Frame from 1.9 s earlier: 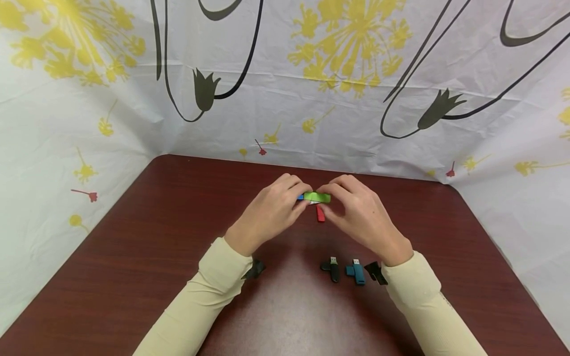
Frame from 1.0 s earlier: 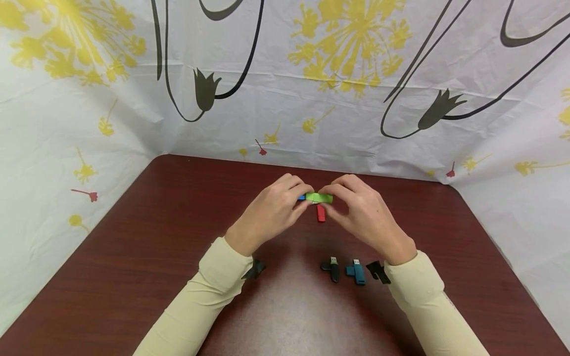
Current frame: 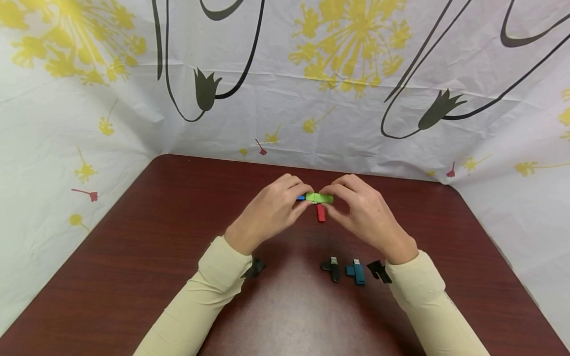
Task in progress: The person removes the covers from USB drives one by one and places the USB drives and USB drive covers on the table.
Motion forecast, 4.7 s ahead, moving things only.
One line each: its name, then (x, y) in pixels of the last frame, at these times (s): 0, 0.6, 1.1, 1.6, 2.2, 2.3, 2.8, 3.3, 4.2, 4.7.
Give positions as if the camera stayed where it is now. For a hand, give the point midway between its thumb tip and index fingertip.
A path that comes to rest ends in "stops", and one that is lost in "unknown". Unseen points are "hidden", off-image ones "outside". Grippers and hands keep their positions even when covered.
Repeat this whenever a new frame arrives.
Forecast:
green USB drive: (324, 199) (325, 199) (335, 192) (336, 193) (315, 233) (311, 240) hidden hidden (305, 266) (305, 266)
green USB cover: (310, 197) (310, 197) (297, 186) (297, 187) (296, 186) (295, 185) (294, 185) (295, 187) (296, 195) (297, 229)
left hand: (317, 199) (316, 200) (304, 190) (302, 189) (301, 189) (301, 189) (301, 188) (301, 189) (303, 199) (296, 233)
right hand: (329, 200) (329, 201) (340, 195) (341, 196) (321, 240) (318, 248) (309, 267) (310, 268) (322, 235) (352, 209)

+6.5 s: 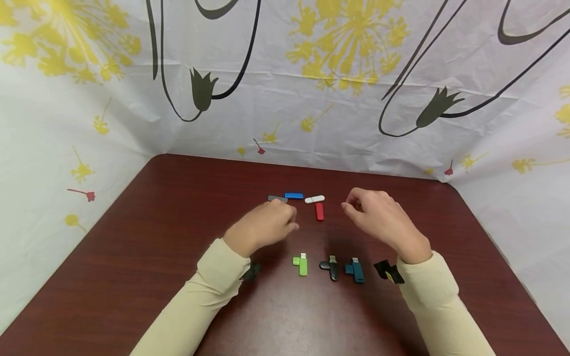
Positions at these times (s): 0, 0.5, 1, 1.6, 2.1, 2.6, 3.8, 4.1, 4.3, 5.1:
red USB drive: (320, 210) (320, 210) (320, 210) (319, 209) (326, 215) (328, 218) (315, 194) stops
red USB cover: (320, 218) (320, 218) (320, 218) (320, 217) (325, 222) (321, 217) (302, 194) (300, 191) stops
left hand: (299, 230) (287, 189) (291, 187) (295, 193) (296, 194) (295, 194) (307, 197) stops
right hand: (350, 209) (352, 198) (342, 188) (330, 205) (331, 216) (335, 217) (320, 198) stops

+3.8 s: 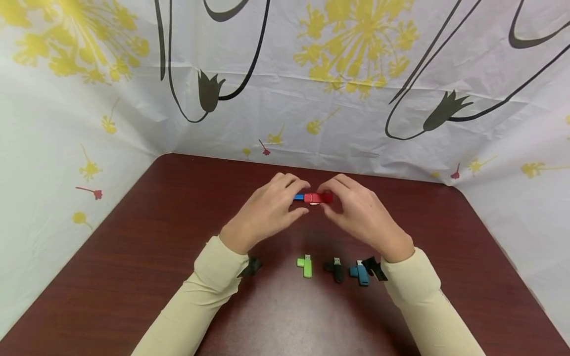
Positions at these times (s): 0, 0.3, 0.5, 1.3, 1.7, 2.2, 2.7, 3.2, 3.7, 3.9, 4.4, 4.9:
red USB drive: (322, 198) (321, 195) (320, 195) (320, 196) (321, 196) (321, 196) (322, 197) (322, 197) (323, 196) (323, 197) (351, 187) (333, 199)
red USB cover: (308, 198) (306, 194) (306, 193) (305, 195) (306, 195) (306, 195) (307, 196) (307, 196) (308, 195) (308, 196) (281, 181) (281, 179)
left hand: (313, 200) (314, 198) (314, 197) (314, 198) (314, 198) (314, 199) (314, 199) (315, 198) (315, 198) (315, 198) (294, 186) (290, 183)
right hand: (326, 201) (326, 198) (325, 198) (324, 199) (324, 199) (324, 199) (326, 199) (326, 199) (326, 199) (327, 199) (351, 190) (338, 202)

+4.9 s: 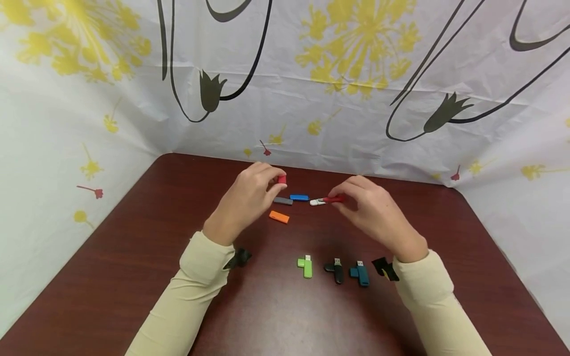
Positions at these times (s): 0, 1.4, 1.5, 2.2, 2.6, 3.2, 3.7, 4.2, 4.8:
red USB drive: (334, 200) hidden hidden hidden (282, 263) stops
red USB cover: (282, 180) (287, 184) (287, 184) (288, 185) (284, 191) hidden hidden hidden (275, 258)
left hand: (291, 184) (296, 189) (296, 190) (296, 190) (289, 196) (271, 243) (275, 254) (277, 257) (276, 252)
right hand: (339, 203) (286, 258) (283, 261) (280, 266) (308, 229) (356, 195) (362, 192) (360, 194) (357, 196)

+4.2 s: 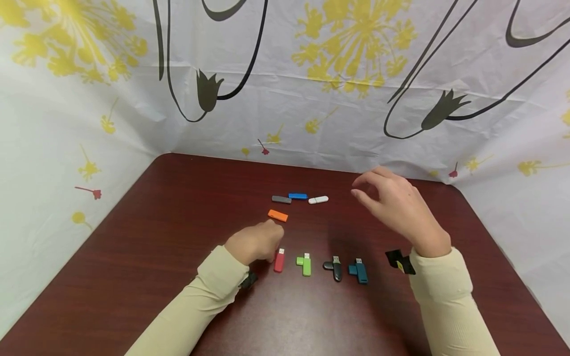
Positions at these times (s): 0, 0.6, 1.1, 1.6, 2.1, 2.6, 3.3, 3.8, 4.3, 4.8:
white USB drive: (322, 199) (322, 199) (322, 199) (322, 199) (319, 200) (331, 209) (335, 218) (336, 207) (335, 195) (327, 199)
white USB cover: (312, 201) (312, 201) (312, 201) (312, 201) (312, 201) (322, 212) (325, 219) (326, 205) (323, 192) (314, 197)
left hand: (275, 256) (275, 251) (287, 210) (293, 188) (296, 186) (295, 187) (292, 187) (287, 180) (292, 180) (313, 196)
right hand: (358, 192) (355, 194) (343, 193) (330, 198) (329, 206) (336, 209) (339, 219) (343, 208) (341, 196) (333, 200)

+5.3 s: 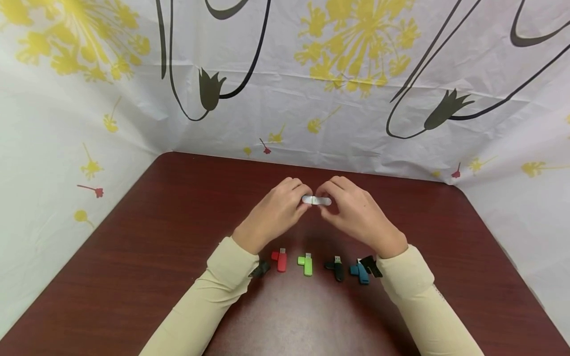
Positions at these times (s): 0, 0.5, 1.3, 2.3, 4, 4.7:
white USB drive: (322, 201) (321, 198) (324, 198) (324, 198) (373, 187) (366, 205)
white USB cover: (307, 200) (306, 197) (308, 196) (309, 196) hidden (279, 179)
right hand: (327, 203) (325, 202) (327, 201) (327, 202) (371, 189) (372, 210)

